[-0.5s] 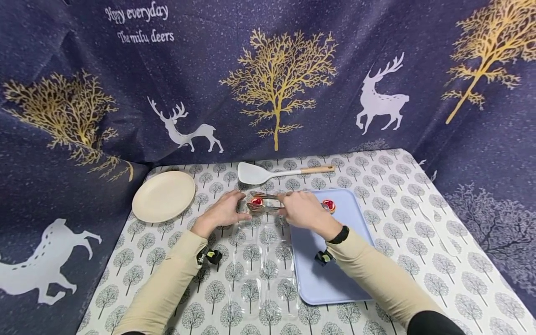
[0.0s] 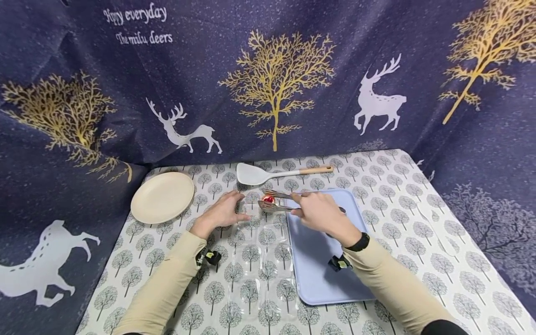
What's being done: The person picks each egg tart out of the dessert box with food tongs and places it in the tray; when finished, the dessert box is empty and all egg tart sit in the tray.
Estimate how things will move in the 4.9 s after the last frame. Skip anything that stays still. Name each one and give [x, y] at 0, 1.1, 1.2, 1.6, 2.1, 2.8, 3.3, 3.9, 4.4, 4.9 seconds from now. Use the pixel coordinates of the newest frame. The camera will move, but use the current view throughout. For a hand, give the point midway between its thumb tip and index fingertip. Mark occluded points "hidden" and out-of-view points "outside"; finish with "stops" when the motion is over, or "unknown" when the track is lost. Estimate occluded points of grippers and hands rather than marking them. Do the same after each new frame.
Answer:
metal food tongs: [285, 202] [324, 222] [325, 224] [332, 229] [336, 234] [347, 220] [362, 206] [374, 204] [379, 208] [382, 211]
egg tart with red topping: [268, 201] [305, 219] [307, 221] [315, 225] [318, 231] stops
right hand: [290, 206] [328, 225] [331, 228] [341, 234] [345, 237] [355, 223] [368, 212] [381, 208] [385, 209] [386, 215]

